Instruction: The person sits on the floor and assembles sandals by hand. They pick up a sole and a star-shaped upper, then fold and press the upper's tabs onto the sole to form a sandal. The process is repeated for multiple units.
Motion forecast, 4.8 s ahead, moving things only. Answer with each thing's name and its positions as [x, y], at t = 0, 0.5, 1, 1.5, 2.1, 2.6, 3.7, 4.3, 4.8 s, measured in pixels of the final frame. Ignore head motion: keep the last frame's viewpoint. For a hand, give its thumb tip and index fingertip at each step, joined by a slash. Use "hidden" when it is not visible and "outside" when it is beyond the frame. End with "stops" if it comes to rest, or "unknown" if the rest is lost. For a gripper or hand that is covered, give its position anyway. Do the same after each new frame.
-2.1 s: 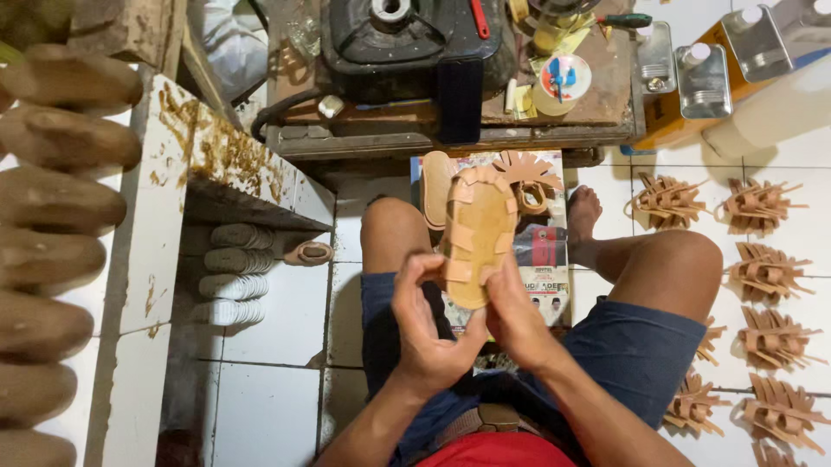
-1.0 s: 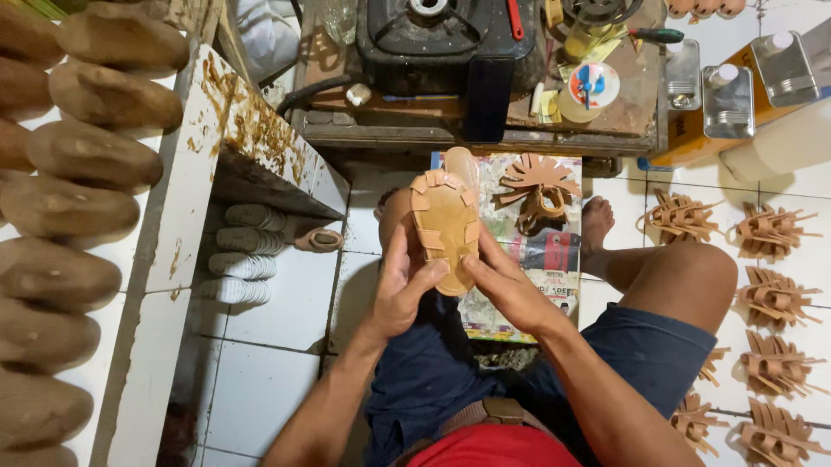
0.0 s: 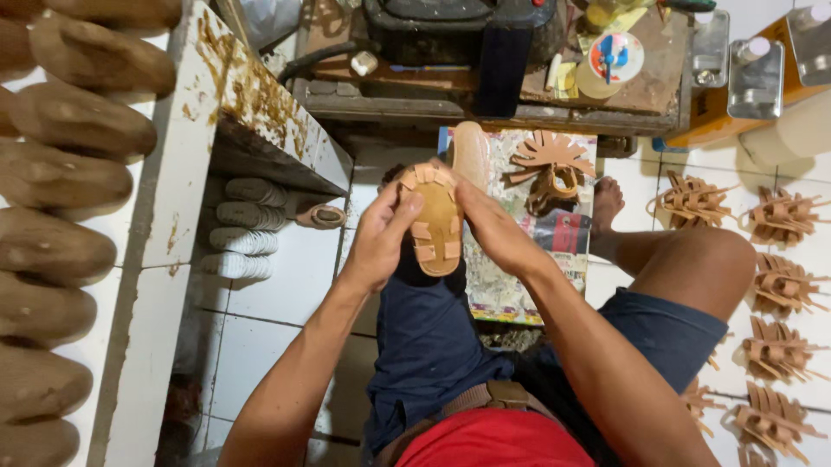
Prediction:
tan leather sandal on a last: [432, 218] [431, 215] [436, 235] [452, 247] [482, 274] [497, 293] [503, 312] [519, 355] [516, 356]
left hand: [417, 199]/[429, 176] [411, 185]/[430, 178] [421, 201]/[434, 200] [467, 258]/[457, 216] [446, 226]/[497, 215] [475, 248]/[518, 253] [487, 266]/[499, 238] [495, 310]/[524, 274] [491, 293]/[549, 301]
right hand: [460, 185]/[438, 164] [445, 171]/[424, 157] [455, 209]/[441, 176] [474, 264]/[468, 238] [531, 306]/[546, 280] [521, 301]/[525, 264] [551, 335]/[535, 312] [555, 360]/[555, 319] [547, 308]/[548, 269]

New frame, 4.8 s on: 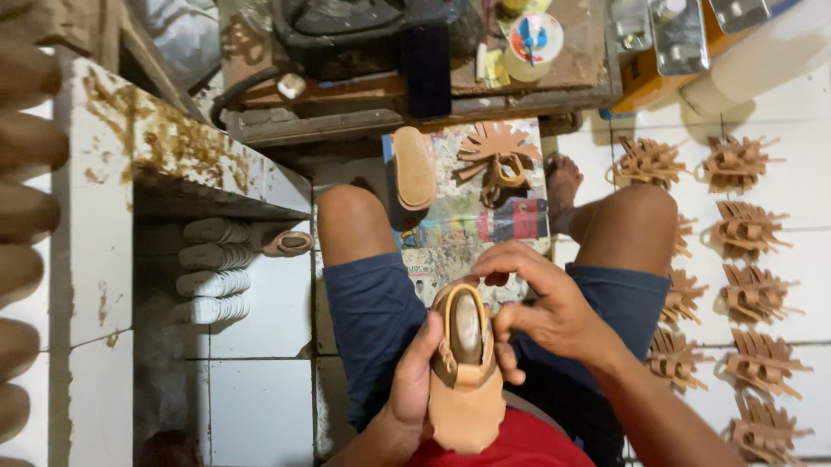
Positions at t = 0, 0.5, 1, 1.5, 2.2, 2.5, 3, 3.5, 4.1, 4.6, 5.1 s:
tan leather sandal on a last: [465, 367] [441, 314] [451, 309] [474, 273] [446, 270] [475, 285] [460, 270] [479, 321] [454, 294] [459, 295] [419, 248]
left hand: [430, 308]/[491, 304] [405, 274]/[447, 253] [402, 272]/[435, 243] [483, 317]/[433, 250] [401, 288]/[406, 235] [387, 282]/[424, 268] [446, 288]/[443, 242] [441, 286]/[487, 269] [441, 282]/[433, 235] [417, 268]/[485, 255] [368, 227]/[421, 199]
right hand: [485, 314]/[482, 274] [516, 340]/[471, 355] [492, 335]/[468, 328] [531, 260]/[487, 264] [509, 277]/[481, 260] [519, 286]/[509, 233] [504, 291]/[509, 236] [518, 286]/[486, 256] [476, 309]/[480, 289] [511, 269]/[512, 239] [501, 263]/[495, 245]

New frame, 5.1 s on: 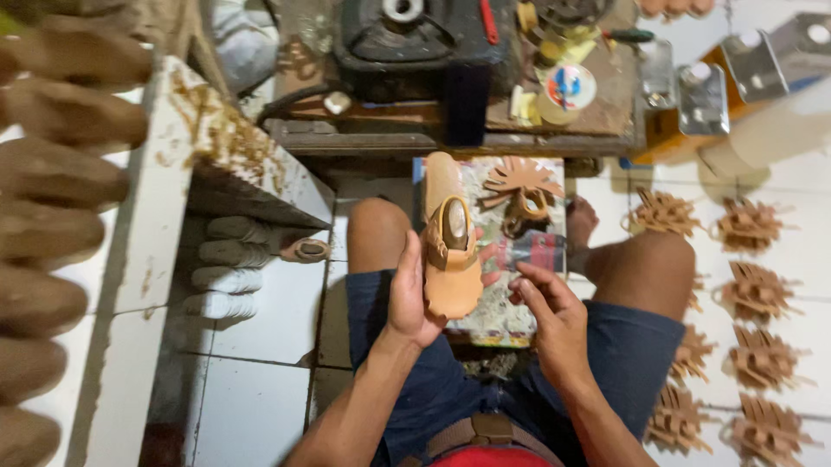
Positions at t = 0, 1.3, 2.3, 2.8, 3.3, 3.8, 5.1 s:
tan leather sandal on a last: [452, 259] [427, 273] [461, 267] [468, 270] [445, 270] [425, 293] [452, 290]
left hand: [408, 234]/[459, 215] [390, 245]/[443, 235] [397, 267]/[399, 242] [425, 302]/[402, 251] [383, 255]/[429, 229] [366, 248]/[429, 224] [419, 283]/[455, 272]
right hand: [524, 286]/[519, 268] [478, 276]/[467, 266] [500, 277]/[490, 257] [513, 255]/[493, 250] [473, 318]/[469, 282] [459, 347]/[468, 302] [463, 334]/[455, 310]

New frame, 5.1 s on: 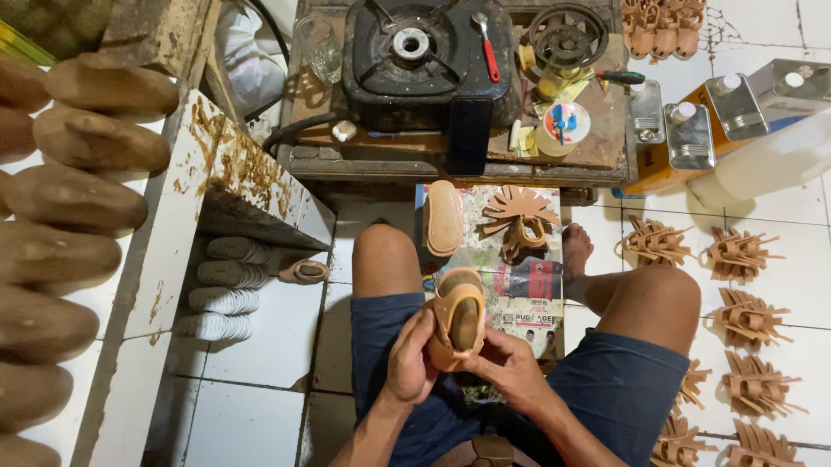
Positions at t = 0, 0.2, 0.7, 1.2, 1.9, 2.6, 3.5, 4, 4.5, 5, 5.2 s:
tan leather sandal on a last: [457, 318] [456, 317] [471, 299] [434, 306] [405, 303] [398, 300] [407, 306] [406, 308] [402, 302] stops
left hand: [427, 312]/[461, 301] [423, 311]/[455, 300] [434, 341]/[397, 273] [421, 334]/[400, 283] [401, 334]/[382, 312] [400, 329]/[382, 305] [406, 331]/[400, 302] [405, 331]/[394, 306] [401, 329]/[388, 298] [401, 333]/[368, 316] [400, 333]/[366, 318]
right hand: [467, 362]/[459, 338] [469, 359]/[469, 331] [514, 303]/[476, 314] [456, 306]/[457, 270] [411, 314]/[402, 291] [412, 291]/[409, 282] [420, 291]/[421, 285] [414, 315]/[419, 293] [417, 307]/[412, 278] [401, 292]/[404, 278] [397, 292]/[400, 280]

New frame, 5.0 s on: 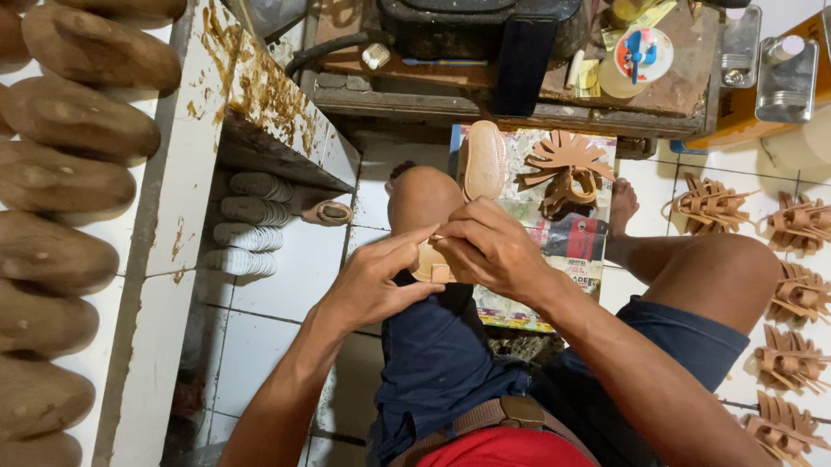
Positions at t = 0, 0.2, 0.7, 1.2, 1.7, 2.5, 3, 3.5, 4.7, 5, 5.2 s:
tan leather sandal on a last: [439, 262] [437, 263] [435, 267] [433, 270] [502, 226] [477, 228] [471, 227] [472, 242] [444, 246] [457, 258] [460, 262]
left hand: [437, 291]/[402, 271] [435, 291]/[400, 273] [431, 294]/[408, 277] [433, 295]/[413, 274] [506, 295]/[452, 250] [475, 280]/[463, 205] [483, 275]/[451, 216] [456, 248]/[452, 208] [380, 226]/[451, 200] [413, 240]/[468, 221] [418, 239]/[469, 226]
right hand: [440, 248]/[445, 233] [435, 247]/[440, 234] [452, 270]/[436, 249] [468, 285]/[446, 264] [528, 264]/[504, 224] [528, 266]/[492, 218] [500, 260]/[493, 219] [498, 245]/[483, 208] [486, 315]/[484, 289] [494, 297]/[505, 256] [488, 294]/[491, 241]

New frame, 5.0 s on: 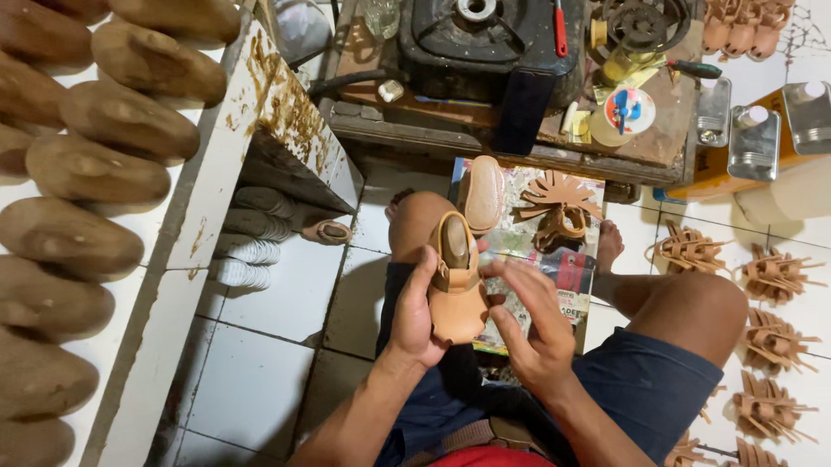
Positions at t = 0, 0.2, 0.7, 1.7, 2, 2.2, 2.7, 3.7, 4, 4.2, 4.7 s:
tan leather sandal on a last: [456, 279] [457, 283] [313, 274] [308, 260] stops
dark brown wooden shoe last: [12, 150] [12, 150] [12, 150] [12, 150] [12, 150] [12, 150] outside [535, 289] [545, 285] [535, 296] [535, 296]
orange-brown wooden shoe last: [29, 99] [29, 99] [29, 99] [29, 99] [29, 99] [29, 99] outside [556, 304] [559, 304] [550, 305] [552, 310]
left hand: [423, 253]/[473, 240] [427, 252]/[473, 245] [282, 262]/[289, 258] [327, 294]/[323, 278] outside outside outside [548, 298]/[550, 288] [551, 270]/[550, 271] [517, 174]/[495, 126] [521, 174]/[504, 169]
right hand: [494, 310]/[507, 271] [489, 307]/[493, 258] [547, 260]/[549, 240] [487, 248]/[487, 245] [422, 294]/[421, 290] [445, 293]/[443, 289] [507, 287]/[500, 281] [597, 280]/[572, 273] [597, 283]/[586, 272] [577, 296]/[579, 272] [589, 302]/[572, 280]

